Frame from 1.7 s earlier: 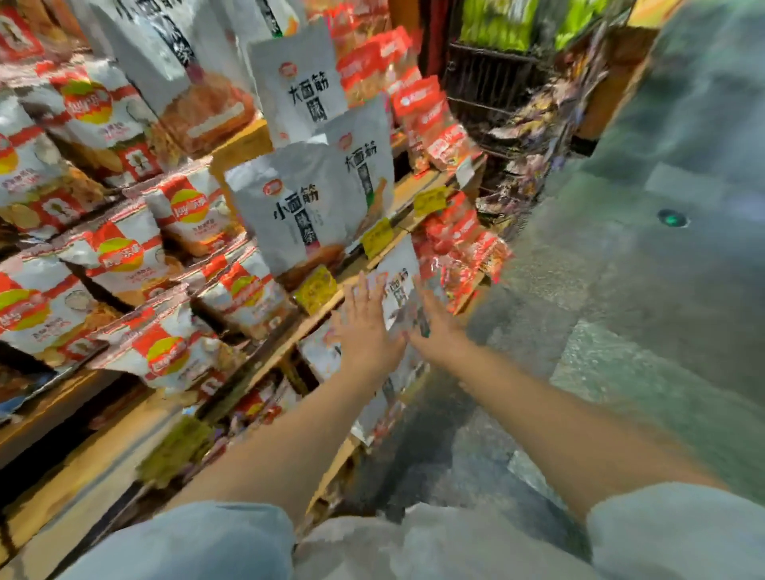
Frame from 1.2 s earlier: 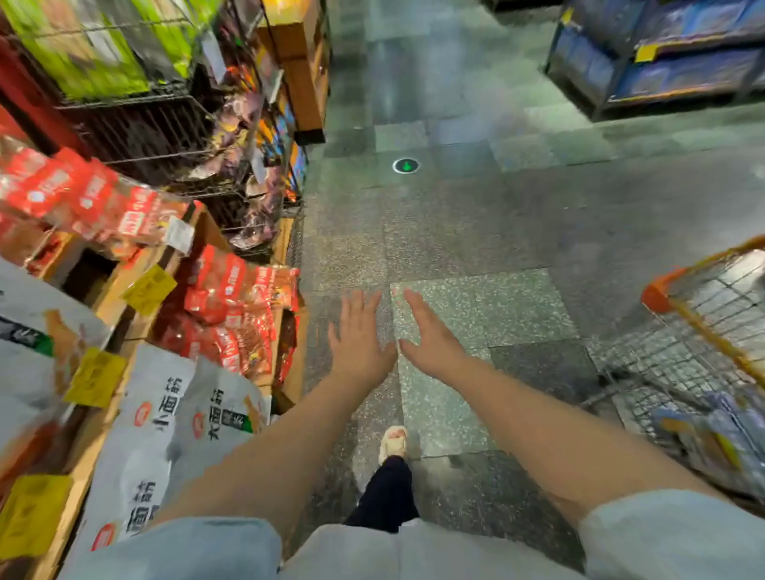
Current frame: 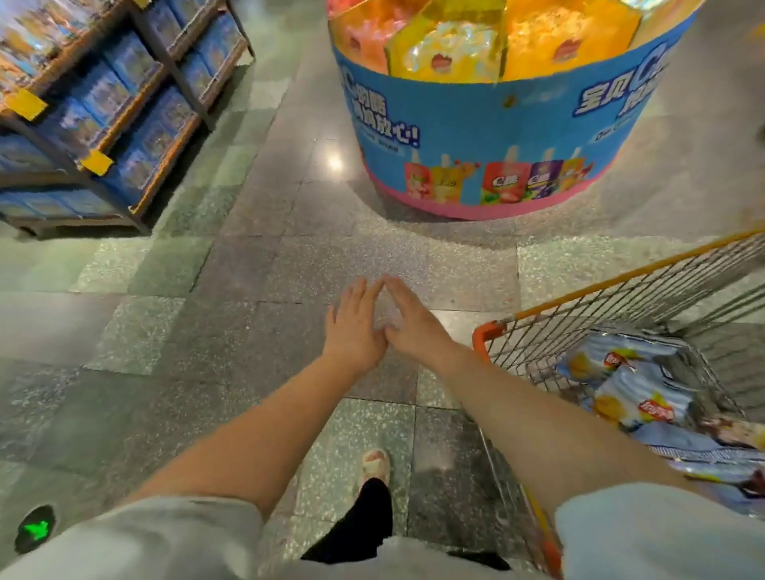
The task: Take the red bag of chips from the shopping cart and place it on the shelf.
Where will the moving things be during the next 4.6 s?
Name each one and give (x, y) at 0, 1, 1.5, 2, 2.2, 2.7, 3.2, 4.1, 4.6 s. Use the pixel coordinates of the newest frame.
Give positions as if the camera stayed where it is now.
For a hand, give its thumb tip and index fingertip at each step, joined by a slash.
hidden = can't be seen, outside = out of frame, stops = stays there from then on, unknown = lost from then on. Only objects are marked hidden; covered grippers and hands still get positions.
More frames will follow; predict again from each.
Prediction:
red and white Lay's chip bag: hidden (753, 444) (753, 444) (753, 444) (753, 444) outside (759, 467) outside (643, 324)
left hand: (381, 324)/(374, 276) (604, 142)/(653, 114) (757, 198)/outside outside outside outside (750, 429)/outside outside (629, 258)/(705, 266)
right hand: (386, 327)/(382, 272) (608, 174)/(669, 151) (726, 241)/outside outside outside outside (739, 431)/outside outside (635, 240)/(645, 246)

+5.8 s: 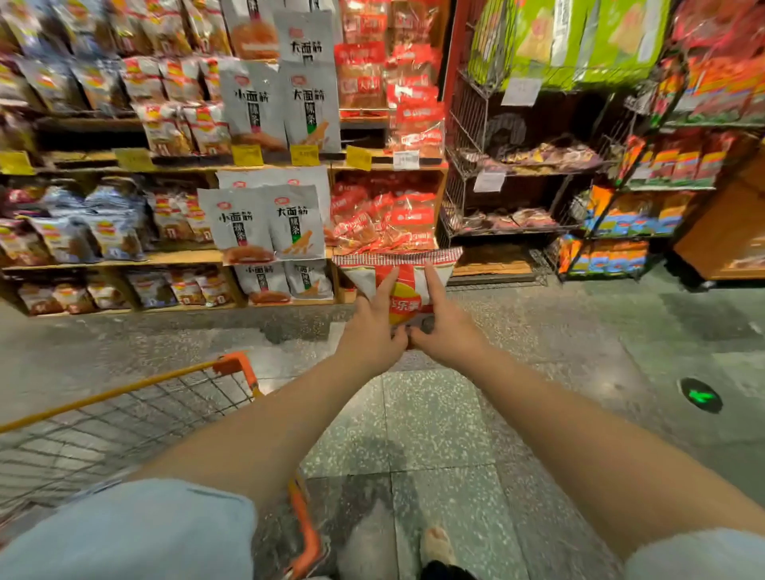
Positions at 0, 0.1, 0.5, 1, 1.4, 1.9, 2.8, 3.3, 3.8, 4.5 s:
red and white Lay's chip bag: (400, 287) (399, 263) (339, 198) (243, 133) (167, 114) (59, 94) (106, 101) (115, 107) (108, 100) (108, 97)
left hand: (406, 322)/(394, 262) (406, 294)/(389, 238) (349, 221)/(323, 177) (259, 145)/(226, 113) (181, 133)/(148, 100) (74, 112)/(41, 81) (115, 119)/(109, 100) (128, 130)/(127, 113) (121, 126)/(115, 103) (123, 125)/(123, 105)
right hand: (404, 326)/(428, 257) (406, 297)/(423, 232) (354, 223)/(354, 172) (256, 154)/(253, 112) (180, 130)/(170, 93) (76, 111)/(68, 78) (114, 117)/(127, 100) (125, 127)/(139, 110) stops

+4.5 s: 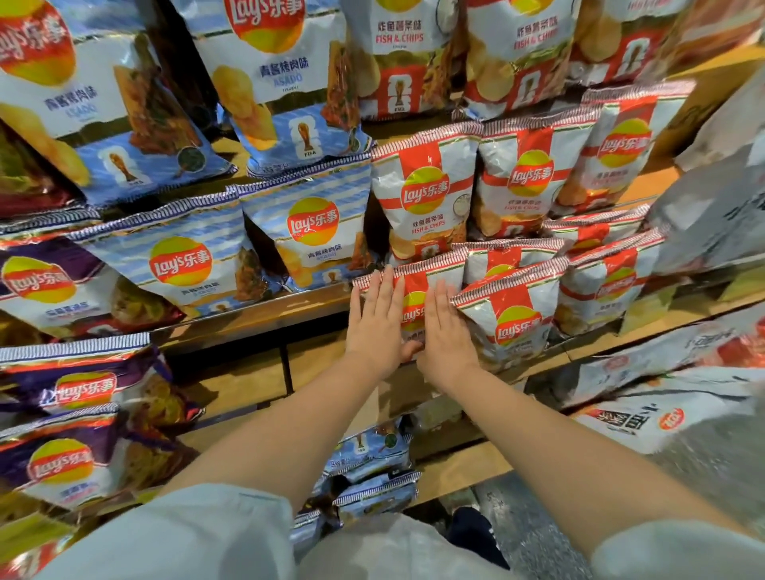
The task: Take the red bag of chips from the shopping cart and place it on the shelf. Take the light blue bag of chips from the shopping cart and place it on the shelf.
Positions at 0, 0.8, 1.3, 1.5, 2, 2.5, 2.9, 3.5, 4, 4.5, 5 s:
red and white Lay's chip bag: (412, 297) (449, 398) hidden hidden hidden hidden hidden hidden hidden hidden hidden
left hand: (423, 333)/(398, 271) (659, 562)/(665, 475) outside outside unknown
right hand: (416, 343)/(438, 282) (643, 568)/(718, 507) outside outside unknown

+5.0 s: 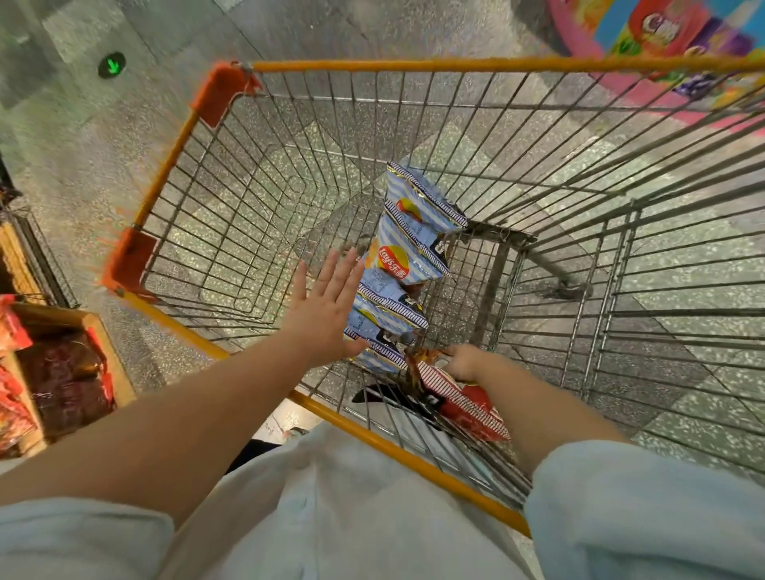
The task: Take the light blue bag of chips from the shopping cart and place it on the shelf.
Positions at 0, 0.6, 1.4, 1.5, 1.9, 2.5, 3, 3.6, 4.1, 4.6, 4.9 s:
red and white Lay's chip bag: (458, 396) (487, 362) (470, 220) (464, 201) (424, 156) (410, 80) (325, 102) outside outside outside outside
left hand: (371, 337)/(354, 257) (396, 365)/(417, 250) (423, 294)/(396, 191) (418, 272)/(386, 174) (385, 140)/(314, 88) (447, 212)/(382, 48) (365, 207)/(262, 30) (35, 226)/outside outside unknown
right hand: (441, 367)/(445, 347) (455, 336)/(466, 349) (490, 173)/(453, 206) (520, 121)/(451, 170) (466, 90)/(427, 131) (406, 113)/(426, 88) (411, 41)/(379, 31) (147, 183)/(170, 116) outside outside outside

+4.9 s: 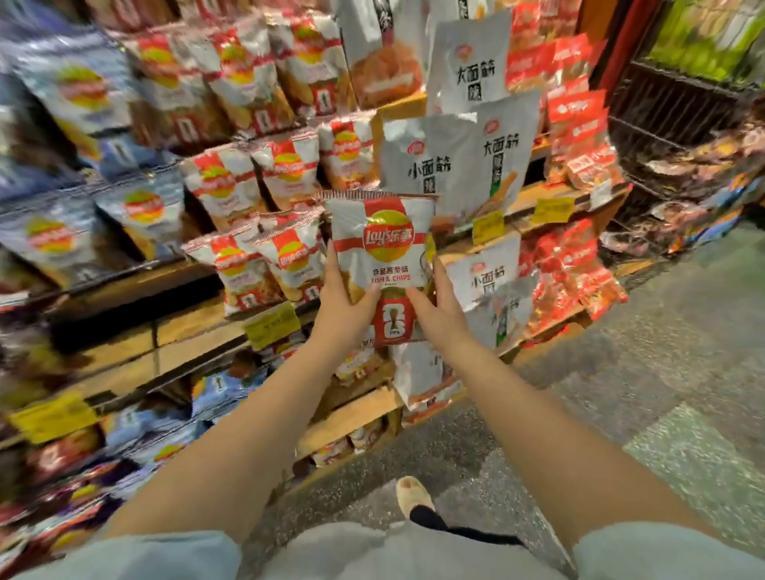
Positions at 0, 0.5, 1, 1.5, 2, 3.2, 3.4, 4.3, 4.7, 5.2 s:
red and white Lay's chip bag: (382, 265) (212, 245) (203, 272) (227, 290) (216, 285) (212, 289) (212, 289) hidden hidden hidden
left hand: (383, 275)/(329, 232) (236, 262)/(152, 243) (214, 286)/(195, 284) (232, 305)/(227, 296) (221, 299)/(171, 290) (263, 276)/(246, 239) (311, 290)/(298, 249) outside outside outside
right hand: (408, 282)/(432, 253) (239, 260)/(246, 236) (232, 274)/(238, 259) (234, 286)/(245, 279) (225, 284)/(233, 253) (265, 276)/(285, 257) (315, 290)/(339, 272) outside outside unknown

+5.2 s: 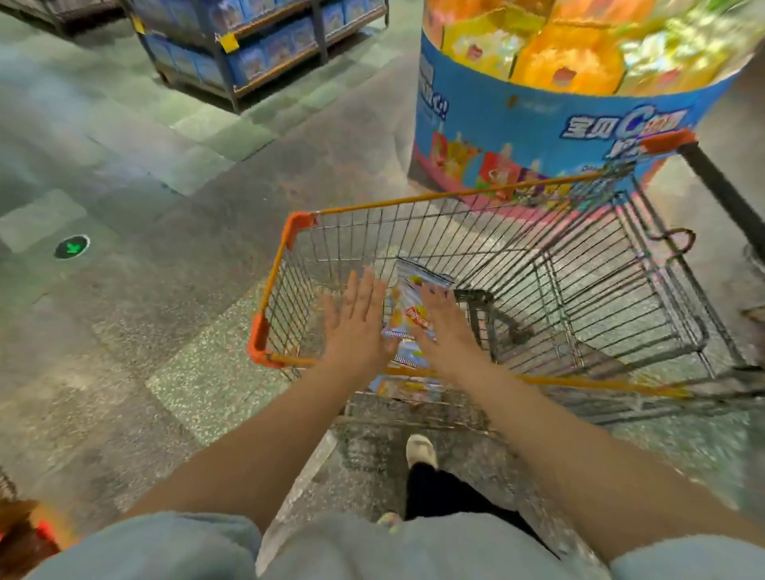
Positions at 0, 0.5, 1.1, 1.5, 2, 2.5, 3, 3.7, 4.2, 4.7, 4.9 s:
light blue Lay's chip bag: (404, 386) (404, 386) (404, 386) (383, 356) (395, 303) (374, 258) (320, 259) outside hidden hidden hidden
left hand: (400, 329)/(377, 272) (403, 317)/(383, 263) (362, 337)/(344, 280) (359, 347)/(347, 292) (371, 303)/(369, 241) (378, 254)/(341, 228) (317, 252)/(270, 240) outside unknown
right hand: (409, 321)/(422, 281) (407, 342)/(408, 306) (384, 357)/(376, 335) (376, 324)/(373, 323) (381, 241)/(382, 225) (378, 252)/(403, 219) (335, 255)/(345, 212) outside unknown

